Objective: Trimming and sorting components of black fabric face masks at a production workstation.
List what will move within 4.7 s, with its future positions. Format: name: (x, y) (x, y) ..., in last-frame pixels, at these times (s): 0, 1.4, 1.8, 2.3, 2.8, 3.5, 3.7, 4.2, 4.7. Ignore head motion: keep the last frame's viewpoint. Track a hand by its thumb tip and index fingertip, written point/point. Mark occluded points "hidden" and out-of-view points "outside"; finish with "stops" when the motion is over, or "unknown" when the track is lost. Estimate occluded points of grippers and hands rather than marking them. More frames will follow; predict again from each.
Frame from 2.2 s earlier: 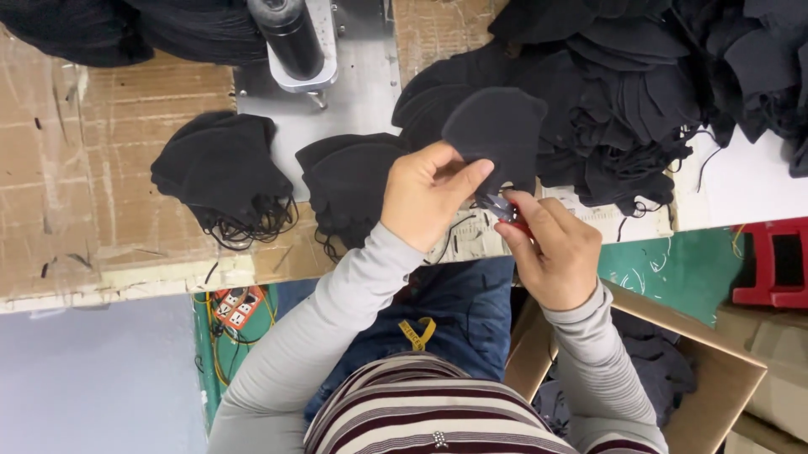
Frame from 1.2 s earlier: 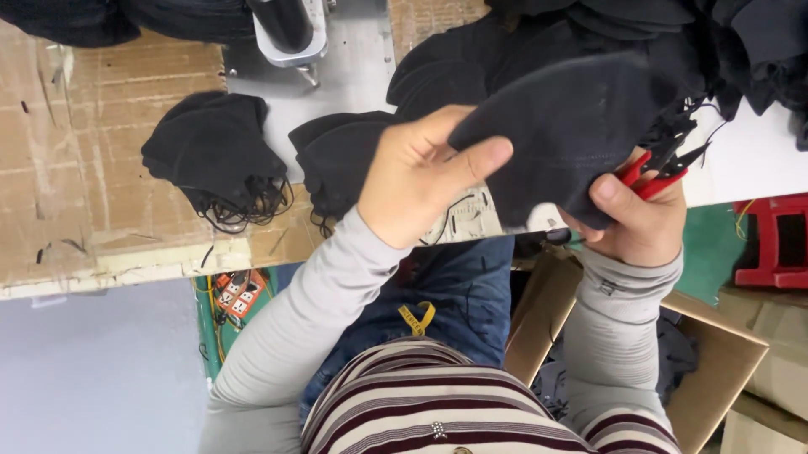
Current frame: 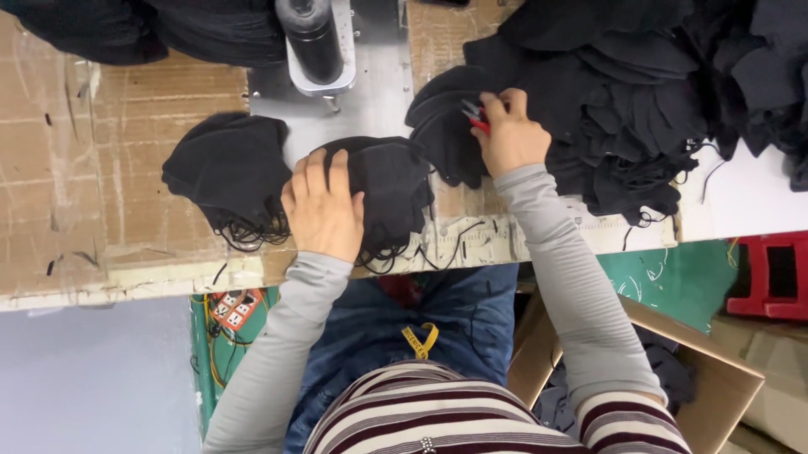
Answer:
red thread snips: (476, 119) (496, 238) (503, 246) (598, 250) (496, 110) (560, 87) (485, 104) (498, 103) (532, 88)
black fabric mask: (460, 141) (498, 159) (498, 173) (474, 282) (395, 192) hidden hidden hidden hidden
black fabric mask: hidden hidden hidden (460, 140) (469, 137) (431, 141) (390, 169) (396, 182) (396, 182)
black fabric mask: hidden hidden hidden hidden hidden hidden (455, 132) (456, 136) (471, 110)
left hand: (360, 197)/(341, 149) (479, 181)/(480, 178) (469, 182)/(471, 202) (466, 296)/(466, 287) (370, 186)/(322, 138) (391, 157)/(356, 100) (363, 180)/(327, 135) (371, 188)/(329, 137) (372, 167)/(350, 129)
right hand: (473, 133)/(484, 98) (488, 246)/(499, 215) (496, 253)/(506, 223) (574, 258)/(588, 231) (489, 129)/(496, 100) (532, 93)/(536, 83) (472, 117)/(482, 80) (486, 113)/(497, 94) (512, 101)/(526, 80)

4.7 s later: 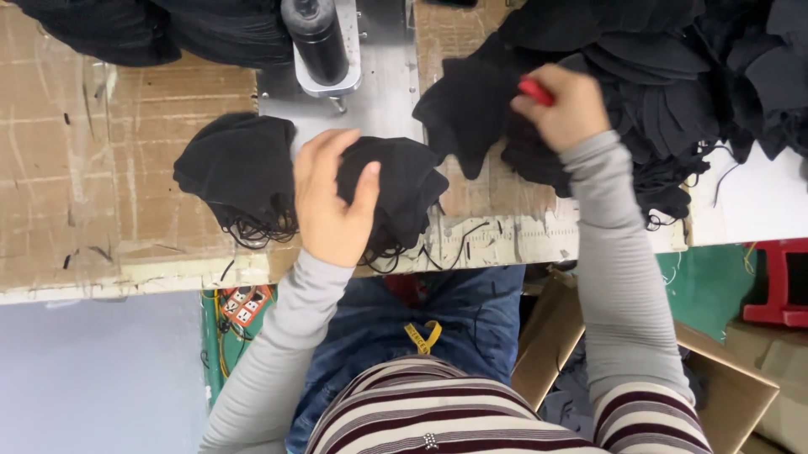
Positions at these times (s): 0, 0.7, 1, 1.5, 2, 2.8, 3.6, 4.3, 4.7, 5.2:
red thread snips: (534, 91) (573, 204) (529, 269) (586, 169) (536, 97) (484, 212) (505, 79) (610, 83) (536, 226) (526, 231)
black fabric mask: (473, 113) (482, 134) (471, 139) (380, 168) (389, 187) hidden hidden hidden hidden hidden
black fabric mask: hidden hidden hidden (467, 112) (483, 88) (430, 126) (367, 181) stops
black fabric mask: hidden hidden hidden hidden (437, 117) hidden (461, 98) (476, 124) (462, 133) (468, 149)
left hand: (375, 169)/(353, 133) (472, 148)/(475, 128) (460, 147)/(465, 127) (372, 180)/(366, 172) (373, 200)/(326, 153) (378, 126)/(370, 139) (363, 193)/(355, 176) (474, 160)/(477, 139) (455, 157)/(468, 147) (459, 175)/(469, 164)
right hand: (515, 104)/(529, 83) (550, 200)/(553, 165) (525, 267)/(520, 255) (559, 163)/(566, 151) (512, 108)/(529, 110) (487, 231)/(456, 197) (496, 82)/(505, 65) (573, 88)/(572, 79) (525, 236)/(529, 204) (516, 240)/(523, 211)

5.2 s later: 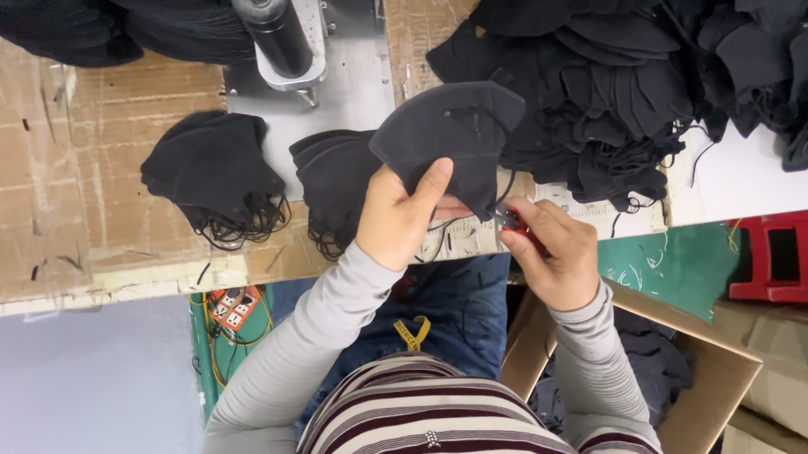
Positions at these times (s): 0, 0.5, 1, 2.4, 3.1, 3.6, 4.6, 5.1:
red thread snips: (513, 222) (559, 255) (500, 173) (672, 410) (583, 146) (623, 191) (693, 342) (557, 134)
black fabric mask: (451, 139) (417, 204) (371, 173) stops
black fabric mask: hidden (511, 127) (517, 118) (630, 383) hidden hidden hidden hidden
black fabric mask: hidden hidden hidden (529, 132) (532, 138) (536, 180) hidden hidden
black fabric mask: hidden hidden hidden hidden hidden hidden (535, 126) (540, 98)
left hand: (443, 166)/(454, 155) (408, 221)/(394, 206) (348, 181)/(301, 143) (463, 329)/(462, 315) (453, 279)/(457, 269) (505, 177)/(513, 160) (484, 330)/(491, 303) (433, 452)/(454, 354)
right hand: (502, 231)/(509, 202) (543, 265)/(551, 239) (506, 168)/(502, 147) (658, 403)/(681, 419) (564, 136)/(571, 128) (589, 189)/(589, 184) (681, 324)/(686, 329) (553, 133)/(555, 120)

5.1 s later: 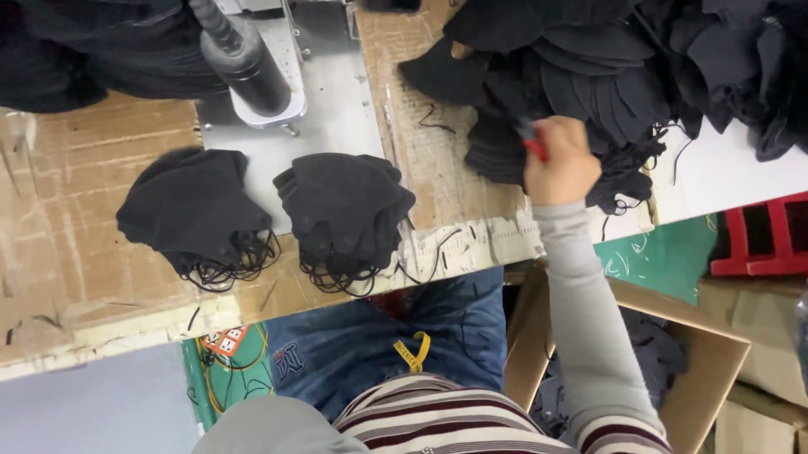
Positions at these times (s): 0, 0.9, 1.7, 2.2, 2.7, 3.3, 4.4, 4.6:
red thread snips: (533, 144) (623, 280) (483, 170) (570, 129) (550, 256) (483, 263) (560, 283) (550, 277)
black fabric mask: (511, 111) (576, 273) hidden hidden hidden hidden hidden hidden
black fabric mask: (442, 74) (442, 74) (442, 74) (484, 157) (463, 165) (454, 200) (463, 212) (468, 214)
left hand: outside (537, 293)/(541, 292) (475, 357)/(488, 335) (403, 189)/(390, 152) (432, 183)/(419, 205) (451, 206)/(439, 225) (446, 224)/(449, 180) (429, 223)/(443, 178)
right hand: (529, 142)/(529, 130) (595, 279)/(594, 275) (478, 169)/(478, 147) (547, 146)/(547, 138) (543, 252)/(527, 241) (481, 262)/(487, 229) (543, 285)/(544, 257) (537, 274)/(544, 242)

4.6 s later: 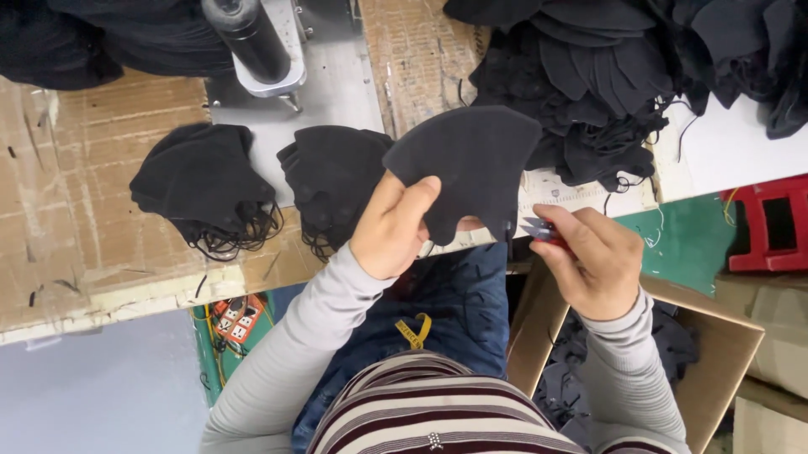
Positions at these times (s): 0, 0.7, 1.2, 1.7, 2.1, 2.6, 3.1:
red thread snips: (547, 233) (550, 256) (461, 203) (460, 160) (454, 172) stops
black fabric mask: (467, 164) (462, 222) (366, 184) hidden hidden hidden hidden
stack of black masks with ear loops: (332, 180) (332, 180) (360, 202) (371, 212) (374, 217) (371, 220) (373, 212)
black elastic cord scrap: hidden hidden hidden hidden hidden (502, 217) (497, 173)
left hand: (431, 184)/(446, 142) (438, 224)/(445, 197) (376, 179)/(363, 120) (379, 203)/(369, 170) (378, 208)/(364, 177) (380, 225)/(355, 188) (390, 227)/(361, 179)
right hand: (537, 240)/(543, 207) (545, 271)/(541, 248) (457, 203)/(459, 193) (462, 164)/(473, 139) (446, 218)/(433, 204) (498, 190)/(492, 188) (532, 153)/(529, 155)

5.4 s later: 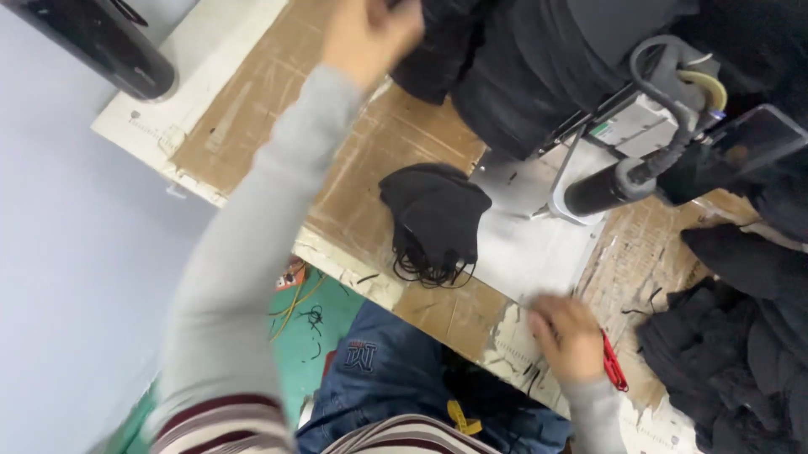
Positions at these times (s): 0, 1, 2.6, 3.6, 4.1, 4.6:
red thread snips: (611, 361) (611, 361) (611, 361) (611, 361) (611, 361) (589, 352)
stack of black masks with ear loops: (436, 218) (482, 225) (475, 281) hidden hidden hidden
right hand: (539, 315)/(546, 295) (478, 240)/(482, 217) (468, 310)/(483, 250) (433, 292)/(433, 290) (428, 309)/(431, 290) (543, 351)/(556, 349)

